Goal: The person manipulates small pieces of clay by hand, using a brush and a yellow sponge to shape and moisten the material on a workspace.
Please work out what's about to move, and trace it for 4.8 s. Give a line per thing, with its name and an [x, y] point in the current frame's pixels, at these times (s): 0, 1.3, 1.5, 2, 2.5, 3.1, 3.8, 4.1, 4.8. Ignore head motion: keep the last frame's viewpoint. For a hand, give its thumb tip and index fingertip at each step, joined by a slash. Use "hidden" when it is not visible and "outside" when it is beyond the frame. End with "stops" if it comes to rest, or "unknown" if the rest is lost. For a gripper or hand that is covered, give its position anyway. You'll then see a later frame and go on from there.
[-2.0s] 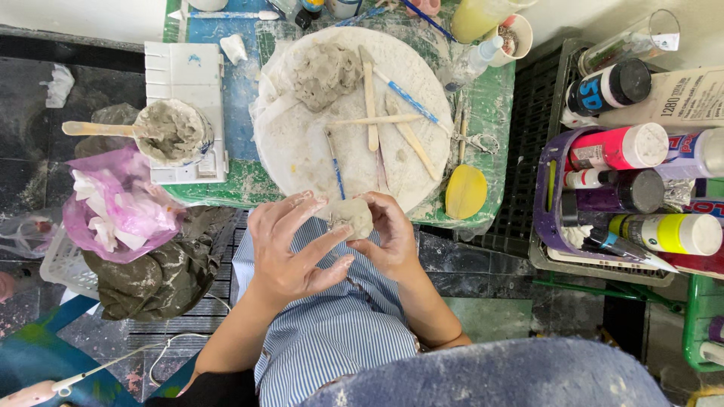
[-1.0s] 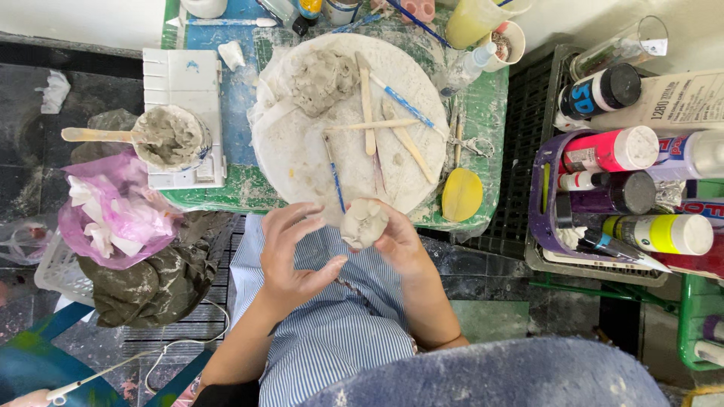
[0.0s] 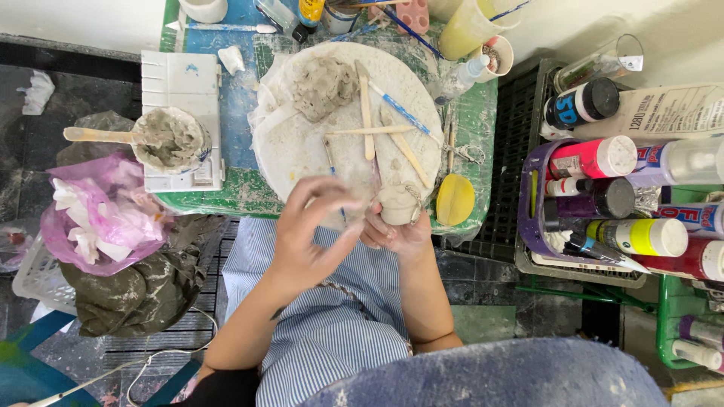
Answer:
small clay figure: [397, 203] [393, 202] [392, 200] [390, 200] [379, 205] [375, 217] [327, 160] [315, 169] [343, 179]
thin blue paintbrush: [333, 170] [333, 170] [333, 170] [333, 170] [333, 170] [333, 170] [333, 170] [333, 170] [387, 215]
left hand: [356, 228]/[353, 203] [377, 235]/[370, 204] [384, 237]/[371, 202] [388, 242]/[360, 180] [381, 217]/[354, 190] [379, 230]/[354, 198] [308, 213]/[269, 177] [320, 228]/[281, 194] [321, 208]/[302, 180]
right hand: [420, 212]/[377, 211] [415, 194]/[373, 206] [412, 199]/[372, 197] [408, 191]/[370, 213] [392, 196]/[355, 210] [396, 207]/[353, 216] [329, 185]/[330, 139] [320, 192]/[325, 147] [384, 205]/[392, 187]

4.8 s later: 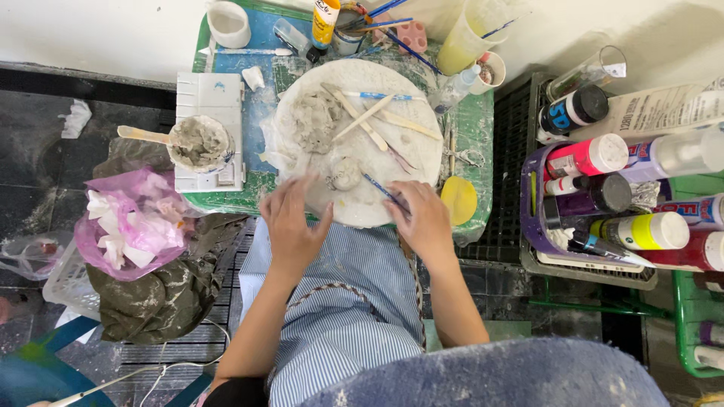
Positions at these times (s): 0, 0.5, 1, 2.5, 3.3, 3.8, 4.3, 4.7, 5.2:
thin blue paintbrush: [385, 192] [404, 195] [429, 196] [455, 226] [462, 221] [460, 220] [472, 221] [431, 223] [418, 244]
round white turntable: [358, 142] [357, 145] [359, 145] [366, 142] [364, 144] [364, 143] [365, 144] [363, 146] [354, 159]
left hand: [328, 208]/[310, 180] [336, 203]/[312, 175] [370, 237]/[360, 203] [365, 243]/[366, 229] [365, 241]/[364, 229] [365, 241]/[364, 229] [337, 228]/[331, 216] [310, 206]/[304, 189] [307, 198]/[295, 184]
right hand: [386, 204]/[393, 186] [407, 214]/[408, 193] [431, 209]/[423, 199] [437, 224]/[432, 218] [448, 215]/[439, 212] [444, 215]/[438, 213] [456, 219]/[451, 209] [414, 210]/[409, 199] [399, 210]/[395, 204]

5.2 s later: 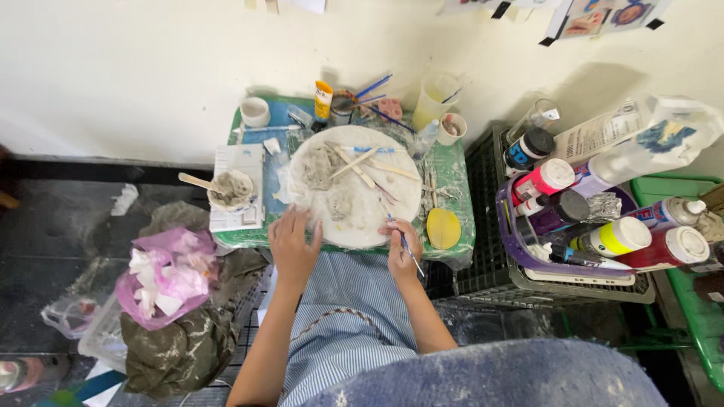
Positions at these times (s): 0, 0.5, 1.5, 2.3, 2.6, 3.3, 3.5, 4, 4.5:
thin blue paintbrush: [404, 240] [403, 240] [407, 236] [413, 225] [413, 220] [409, 213] [411, 219] stops
round white turntable: [354, 187] [354, 187] [354, 187] [338, 168] [339, 167] [347, 172] stops
left hand: [317, 224]/[307, 212] [317, 222]/[306, 211] [315, 207]/[308, 204] [348, 226]/[333, 218] [339, 225]/[329, 219] [321, 227]/[322, 210] stops
right hand: [395, 230]/[392, 225] [396, 230]/[393, 225] [398, 226]/[395, 220] [396, 220]/[399, 214] [399, 218]/[401, 212] [391, 211]/[395, 206] [391, 215]/[394, 210] stops

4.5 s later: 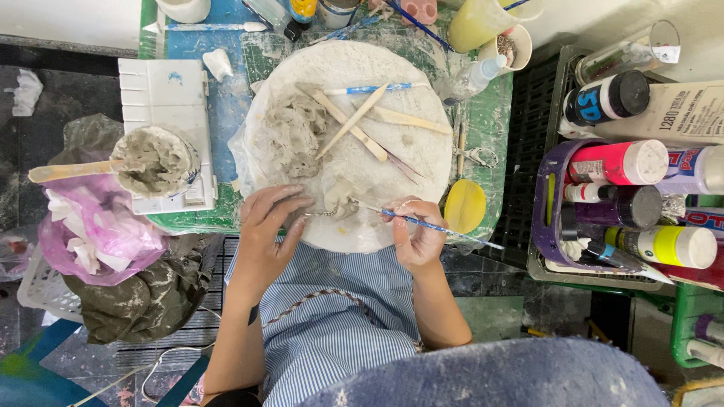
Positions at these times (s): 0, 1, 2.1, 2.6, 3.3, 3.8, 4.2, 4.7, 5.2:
thin blue paintbrush: [427, 224] [433, 224] [438, 240] [420, 251] [424, 254] [433, 236] [440, 232] [443, 230] [471, 231]
left hand: [305, 222]/[308, 202] [306, 221]/[307, 201] [304, 224]/[307, 203] [306, 223]/[307, 201] [307, 221]/[306, 201] [307, 222]/[306, 200] [307, 221]/[306, 200] [312, 232]/[306, 200] [358, 275]/[353, 258]
right hand: [397, 215]/[402, 209] [402, 216]/[407, 208] [406, 222]/[410, 218] [389, 228]/[394, 226] [391, 231]/[394, 227] [401, 219]/[406, 212] [409, 220]/[412, 210] [418, 222]/[424, 214] [455, 223]/[461, 216]

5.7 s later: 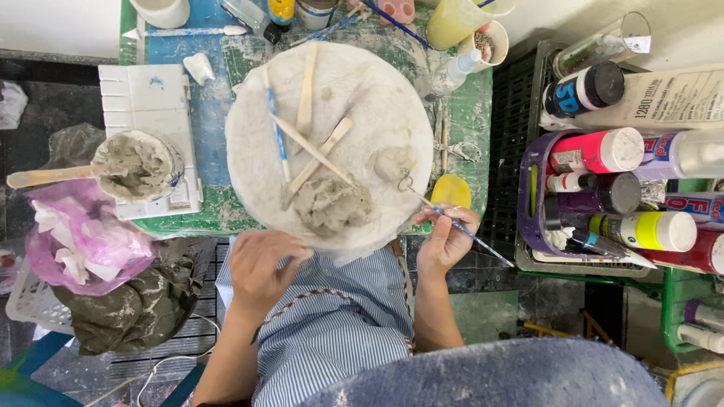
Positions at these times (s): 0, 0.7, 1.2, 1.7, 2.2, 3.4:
thin blue paintbrush: [458, 225] [491, 185] [484, 172] [492, 161] [441, 169] [486, 197]
left hand: [311, 254]/[300, 250] [299, 205]/[273, 183] [286, 191]/[259, 164] stops
right hand: [444, 218]/[450, 212] [474, 169]/[465, 166] [458, 156]/[446, 157] [457, 141]/[446, 144] [415, 150]/[422, 141] [462, 185]/[468, 176]

